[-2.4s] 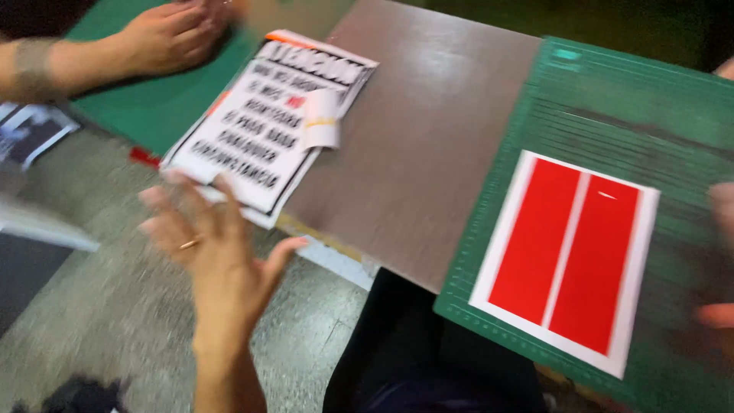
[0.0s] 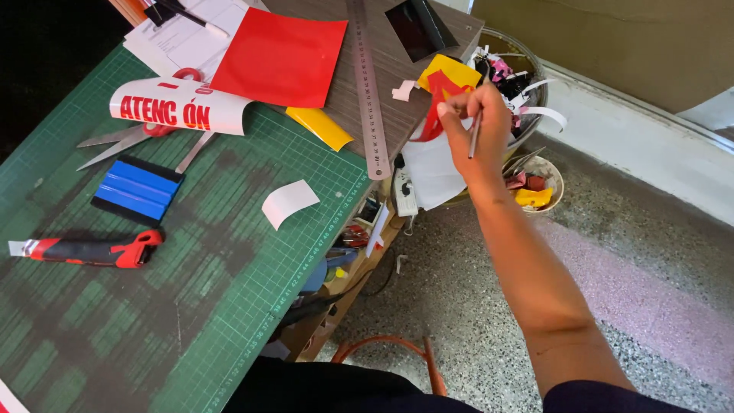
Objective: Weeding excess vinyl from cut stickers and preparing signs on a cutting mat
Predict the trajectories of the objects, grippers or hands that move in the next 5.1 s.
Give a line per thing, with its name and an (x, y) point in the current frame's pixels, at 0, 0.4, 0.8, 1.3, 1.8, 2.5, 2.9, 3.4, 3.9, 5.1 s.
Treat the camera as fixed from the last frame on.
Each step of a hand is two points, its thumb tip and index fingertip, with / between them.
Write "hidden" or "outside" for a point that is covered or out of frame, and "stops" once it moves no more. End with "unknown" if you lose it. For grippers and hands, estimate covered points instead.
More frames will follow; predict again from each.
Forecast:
tangled red vinyl scrap strip: (437, 103) (459, 119) (469, 117) (525, 120) (516, 148) outside outside outside outside outside
metal weeding pick: (476, 128) (505, 136) (513, 120) (602, 141) (598, 130) (59, 329) outside outside (52, 357) outside
right hand: (444, 107)/(468, 120) (468, 118)/(492, 122) (480, 103)/(502, 109) (551, 130)/(584, 126) (550, 120)/(583, 124) outside outside outside outside outside

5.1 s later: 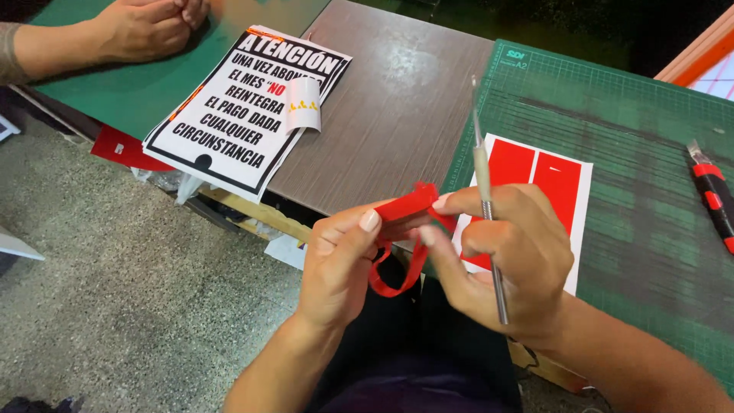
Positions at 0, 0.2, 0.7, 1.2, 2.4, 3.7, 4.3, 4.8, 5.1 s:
tangled red vinyl scrap strip: (404, 224) (411, 225) (441, 228) (439, 219) (420, 236) (537, 372) (639, 359) (637, 383) (638, 388)
metal weeding pick: (486, 201) (510, 201) (519, 226) (540, 212) (486, 229) (698, 277) stops
left hand: (371, 216)/(412, 203) (319, 193)/(422, 208) (377, 206)/(414, 218) (273, 193)/(437, 217) (318, 258)/(422, 212) (520, 327)/(516, 327) (641, 355)/(651, 365) (636, 375)/(649, 383) (638, 384)/(654, 391)
right hand: (427, 226)/(474, 252) (453, 204)/(489, 245) (488, 225)/(522, 282) (494, 231)/(533, 254) (445, 235)/(475, 265) outside outside outside outside

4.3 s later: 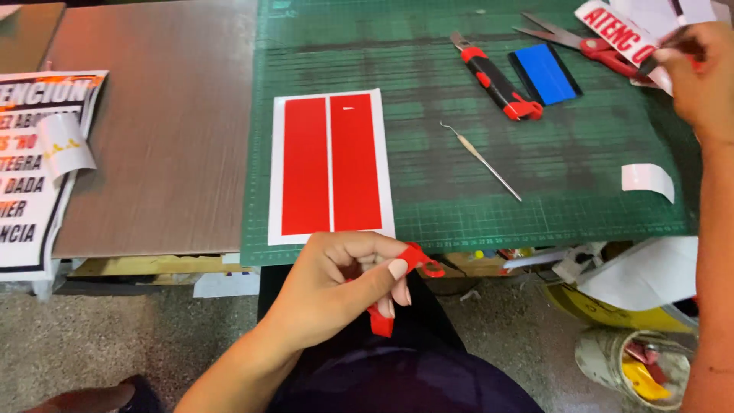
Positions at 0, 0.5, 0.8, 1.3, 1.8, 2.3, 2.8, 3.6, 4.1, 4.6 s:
tangled red vinyl scrap strip: (407, 270) (410, 293) (402, 302) (393, 314) (386, 317) (388, 321) (388, 340) (387, 315) (383, 314) (380, 315)
metal tweezers: (656, 60) (558, 228) (521, 245) (508, 246) (501, 241) (499, 242) (507, 254) (509, 252) (507, 251) (502, 247)
left hand: (404, 266)/(421, 268) (404, 286)/(425, 285) (400, 295)/(423, 292) (396, 299)/(418, 303) (396, 297)/(419, 299) (398, 299)/(417, 303) (396, 300)/(417, 301) (403, 296)/(420, 298) (402, 293)/(423, 300) (401, 291)/(417, 297)
right hand: (662, 54)/(668, 41) (591, 226)/(588, 207) (551, 240)/(546, 228) (532, 239)/(532, 228) (526, 234)/(525, 220) (522, 235)/(520, 222) (546, 252)/(549, 235) (545, 252)/(544, 234) (538, 251)/(535, 233) (533, 245)/(530, 229)

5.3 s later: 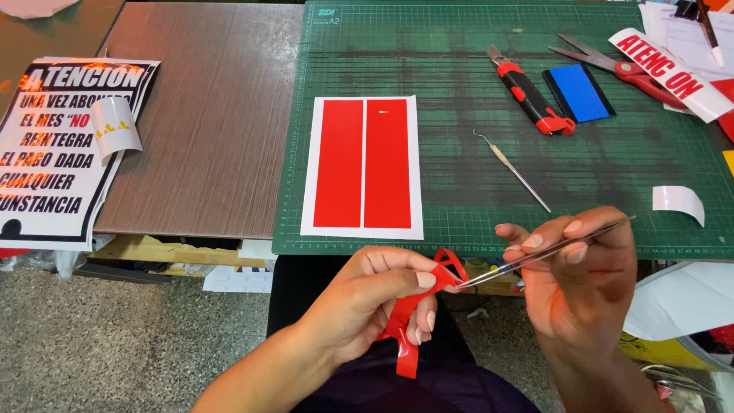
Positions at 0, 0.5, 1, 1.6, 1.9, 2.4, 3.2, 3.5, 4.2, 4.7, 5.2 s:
tangled red vinyl scrap strip: (420, 298) (486, 305) outside outside outside outside hidden hidden hidden hidden hidden
metal tweezers: (545, 252) (680, 335) outside outside outside outside (420, 215) (408, 219) (419, 308) (434, 227) (436, 229)
tiny red vinyl sliver: (454, 287) (582, 360) hidden hidden hidden (640, 303) (360, 232) (344, 247) (346, 220) (367, 237) (371, 237)
left hand: (432, 281)/(454, 287) (483, 284)/(504, 291) outside outside (647, 400)/(686, 378) (530, 363)/(534, 350) (354, 221)/(367, 258) (345, 243)/(345, 250) (337, 224)/(345, 224) (354, 238)/(356, 240) (358, 238)/(356, 241)
right hand: (574, 248)/(572, 236) (716, 338)/(715, 316) outside outside outside outside (439, 214)/(443, 204) (425, 214)/(432, 207) (395, 344)/(397, 340) (424, 228)/(431, 225) (425, 230)/(431, 227)

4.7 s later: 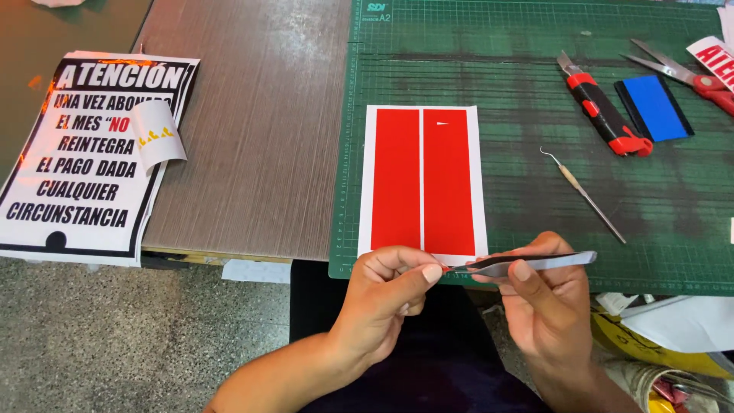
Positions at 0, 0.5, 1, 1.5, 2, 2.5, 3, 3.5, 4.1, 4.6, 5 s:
white sheet with two red vinyl rectangles: (422, 182) (422, 182) (422, 182) (428, 184) (435, 209) stops
metal tweezers: (525, 264) (524, 265) (559, 237) (501, 101) (476, 109) (473, 109) stops
tiny red vinyl sliver: (447, 270) (450, 269) (446, 180) (444, 117) (424, 139) stops
left hand: (434, 270)/(436, 273) (438, 270)/(437, 274) (428, 252)/(439, 239) (430, 173)/(425, 121) (436, 199)/(405, 140) stops
right hand: (515, 265)/(519, 260) (511, 265)/(517, 261) (543, 237)/(554, 231) (478, 94)/(499, 96) (450, 113)/(467, 110) stops

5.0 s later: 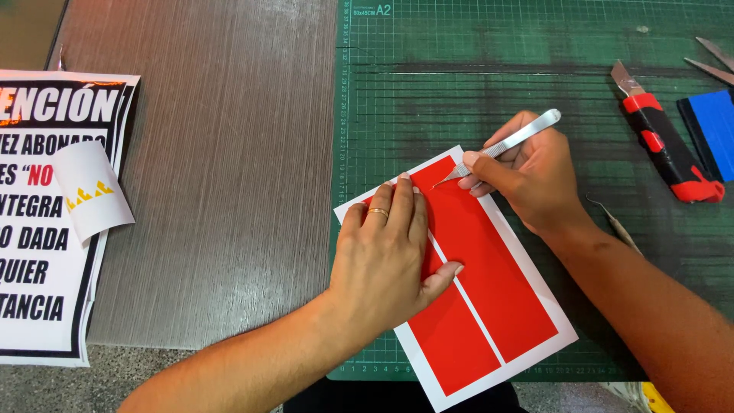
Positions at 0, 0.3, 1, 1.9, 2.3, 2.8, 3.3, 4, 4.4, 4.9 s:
metal tweezers: (499, 148) (499, 148) (498, 148) (502, 148) (525, 138) (463, 180) (461, 180) (456, 193) (544, 112) (684, 157)
left hand: (460, 266)/(416, 190) (460, 265)/(416, 190) (460, 267)/(420, 187) (463, 266)/(419, 185) (462, 266)/(419, 186) (462, 266)/(422, 185) (460, 267)/(422, 184) (461, 267)/(420, 187) (460, 267)/(420, 191) (455, 268)/(435, 192)
right hand: (467, 158)/(490, 146) (468, 156)/(491, 146) (465, 157)/(489, 146) (470, 153)/(494, 145) (490, 140)/(514, 134) (472, 193)/(456, 188) (472, 191)/(459, 185) (476, 202)/(462, 193) (524, 137)/(521, 124) (689, 180)/(675, 150)

